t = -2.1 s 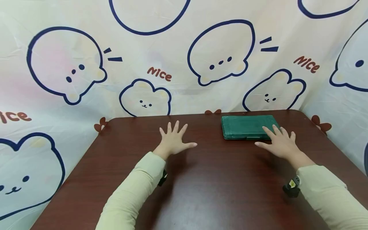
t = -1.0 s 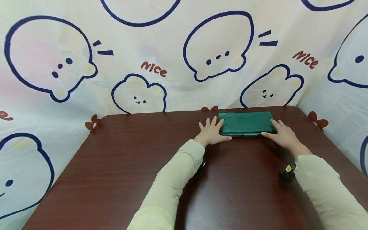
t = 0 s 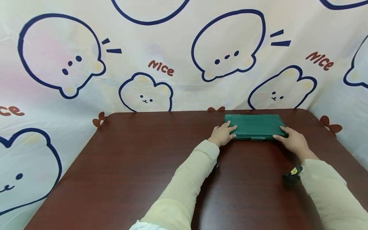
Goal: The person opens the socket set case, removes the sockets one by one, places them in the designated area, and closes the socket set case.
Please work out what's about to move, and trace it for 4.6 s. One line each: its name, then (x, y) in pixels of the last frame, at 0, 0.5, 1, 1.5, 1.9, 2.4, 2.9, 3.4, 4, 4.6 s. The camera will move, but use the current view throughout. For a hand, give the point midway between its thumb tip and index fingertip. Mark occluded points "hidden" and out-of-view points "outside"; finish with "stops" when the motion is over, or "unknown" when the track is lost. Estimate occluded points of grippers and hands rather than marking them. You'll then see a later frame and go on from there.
green socket set case: (255, 127) (249, 130) (239, 135) (227, 141) (215, 147) (208, 152) stops
left hand: (233, 131) (226, 135) (215, 141) (201, 148) (190, 155) (181, 161) (178, 163) (179, 163) (178, 162) (177, 161)
right hand: (273, 130) (267, 134) (257, 138) (245, 145) (235, 150) (227, 157) (225, 159) (227, 162) (216, 169) (208, 173)

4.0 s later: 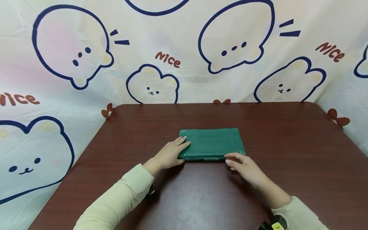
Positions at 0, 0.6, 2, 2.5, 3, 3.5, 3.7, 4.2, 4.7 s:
green socket set case: (211, 144) (212, 144) (211, 143) (211, 145) (210, 145) (208, 147) (208, 148) (207, 152) (204, 156)
left hand: (184, 151) (183, 150) (182, 147) (181, 149) (180, 148) (180, 149) (179, 149) (176, 148) (174, 142)
right hand: (221, 158) (213, 162) (208, 156) (207, 160) (216, 160) (232, 156) (233, 155) (232, 151) (231, 142)

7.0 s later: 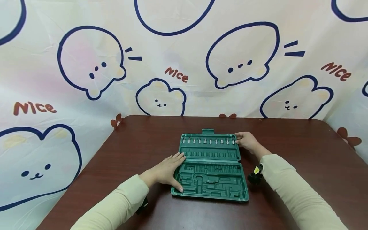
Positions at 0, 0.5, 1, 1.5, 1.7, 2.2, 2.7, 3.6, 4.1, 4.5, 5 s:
small metal bit socket: (233, 142) (233, 142) (233, 142) (232, 142) (233, 143) (235, 141) (247, 148) (252, 155) stops
right hand: (231, 137) (230, 140) (230, 141) (229, 140) (229, 140) (232, 137) (243, 144) (247, 151) (246, 152) (248, 150) (241, 144)

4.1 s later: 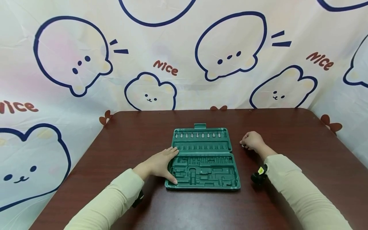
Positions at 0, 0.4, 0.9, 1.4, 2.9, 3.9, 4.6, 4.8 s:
small metal bit socket: (219, 135) (219, 135) (219, 135) (219, 135) (219, 135) (223, 133) (243, 138) (247, 140)
right hand: (237, 142) (239, 141) (232, 135) (222, 130) (215, 130) (220, 127) (240, 133) (243, 135)

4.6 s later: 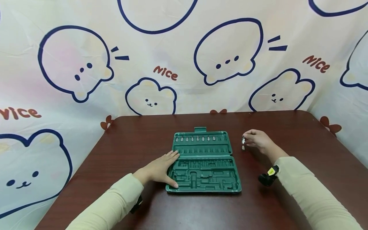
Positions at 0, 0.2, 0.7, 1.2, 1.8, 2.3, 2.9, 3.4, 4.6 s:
small metal bit socket: (243, 141) (247, 143) (250, 148) stops
right hand: (240, 135) (243, 138) (244, 142) (243, 143) (243, 144) (244, 143) (231, 136) (218, 133) (211, 135)

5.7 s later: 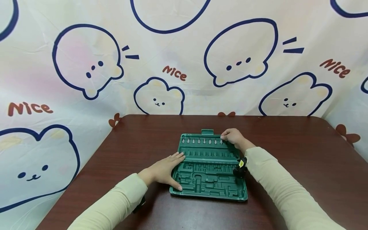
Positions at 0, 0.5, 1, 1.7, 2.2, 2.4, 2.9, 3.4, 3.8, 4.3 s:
small metal bit socket: (221, 141) (222, 141) (229, 139) (252, 144) (266, 148) (268, 150) (269, 152) (265, 154) stops
right hand: (218, 137) (219, 136) (226, 134) (249, 139) (262, 144) (263, 145) (264, 147) (260, 148) stops

